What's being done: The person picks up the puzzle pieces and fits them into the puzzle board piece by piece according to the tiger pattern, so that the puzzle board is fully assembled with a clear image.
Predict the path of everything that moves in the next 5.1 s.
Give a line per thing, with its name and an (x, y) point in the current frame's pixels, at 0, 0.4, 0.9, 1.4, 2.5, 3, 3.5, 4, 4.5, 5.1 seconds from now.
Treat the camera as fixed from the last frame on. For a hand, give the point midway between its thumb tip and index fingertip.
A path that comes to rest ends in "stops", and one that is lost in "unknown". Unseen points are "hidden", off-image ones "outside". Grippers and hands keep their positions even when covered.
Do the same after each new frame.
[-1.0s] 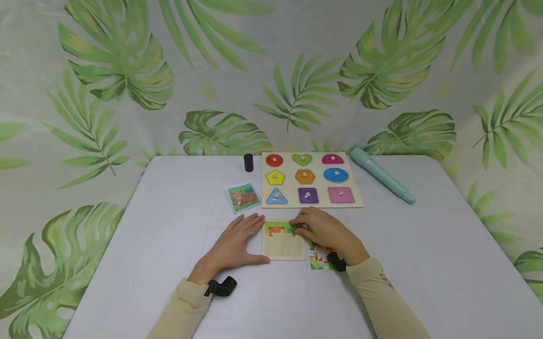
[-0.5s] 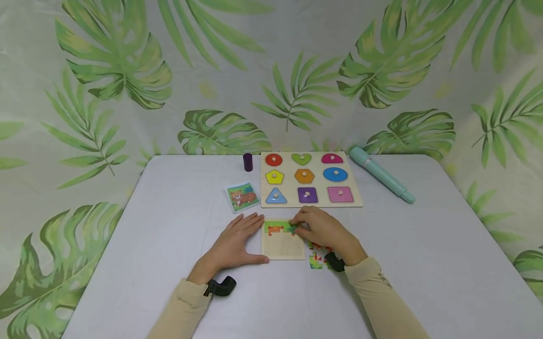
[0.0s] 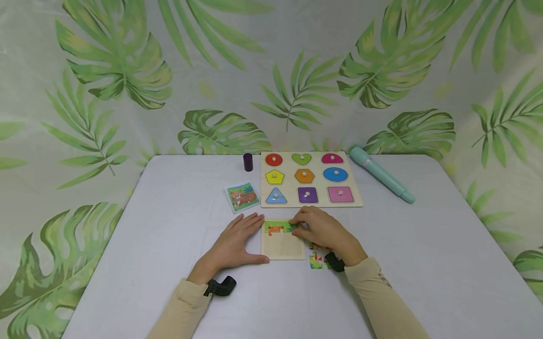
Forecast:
right hand: (295, 229) (294, 229) (298, 228) (305, 231) (317, 240) (318, 244) (318, 244) (317, 244) (316, 243) (315, 240)

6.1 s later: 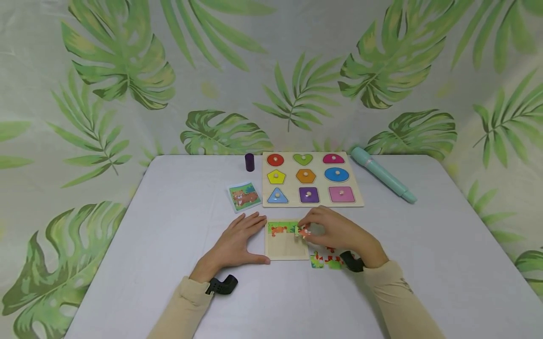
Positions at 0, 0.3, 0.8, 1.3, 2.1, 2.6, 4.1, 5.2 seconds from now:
tiger cheek jigsaw edge piece: (303, 232) (298, 233) (292, 233) (286, 234) (277, 238) stops
right hand: (304, 233) (301, 232) (295, 232) (289, 234) (280, 237) stops

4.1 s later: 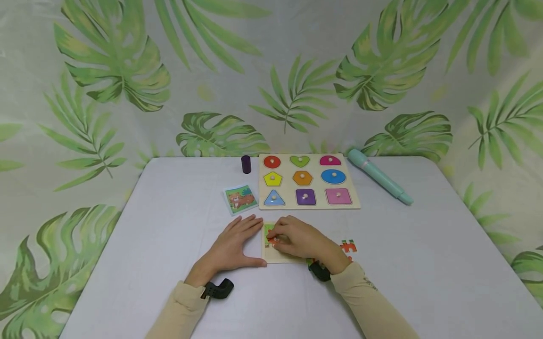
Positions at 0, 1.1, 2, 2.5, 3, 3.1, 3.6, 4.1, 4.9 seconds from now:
right hand: (274, 243) (273, 241) (273, 241) (275, 239) (282, 239) (283, 238) (295, 236) (304, 236) (321, 238)

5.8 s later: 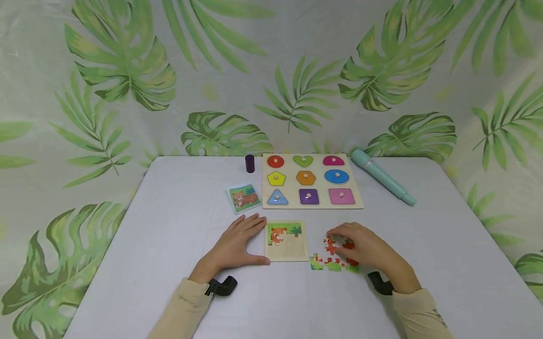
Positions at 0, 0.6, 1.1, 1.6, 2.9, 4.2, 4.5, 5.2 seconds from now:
orange tiger center jigsaw piece: (332, 245) (332, 245) (332, 245) (331, 244) (324, 240) (302, 236) (297, 237) (290, 240)
right hand: (334, 242) (334, 243) (333, 243) (332, 244) (326, 238) (303, 235) (299, 235) (292, 238)

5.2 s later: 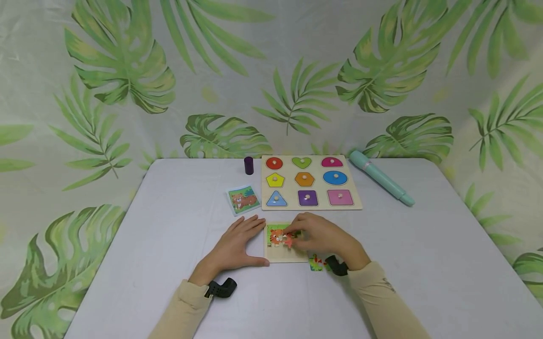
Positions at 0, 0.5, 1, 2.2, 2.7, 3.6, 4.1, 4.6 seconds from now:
right hand: (291, 239) (289, 241) (288, 241) (287, 242) (287, 241) (291, 240) (300, 239) (313, 240)

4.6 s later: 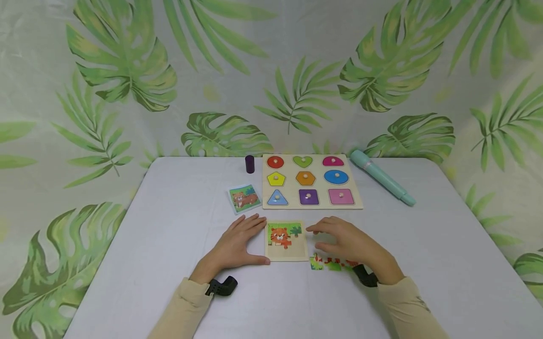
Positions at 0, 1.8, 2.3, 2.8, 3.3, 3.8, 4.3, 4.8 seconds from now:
orange tiger back jigsaw piece: hidden (350, 244) (350, 244) (350, 245) (350, 246) (350, 245) (349, 243) (340, 239)
right hand: (314, 239) (355, 243) (356, 244) (355, 245) (354, 246) (355, 246) (354, 244) (345, 239)

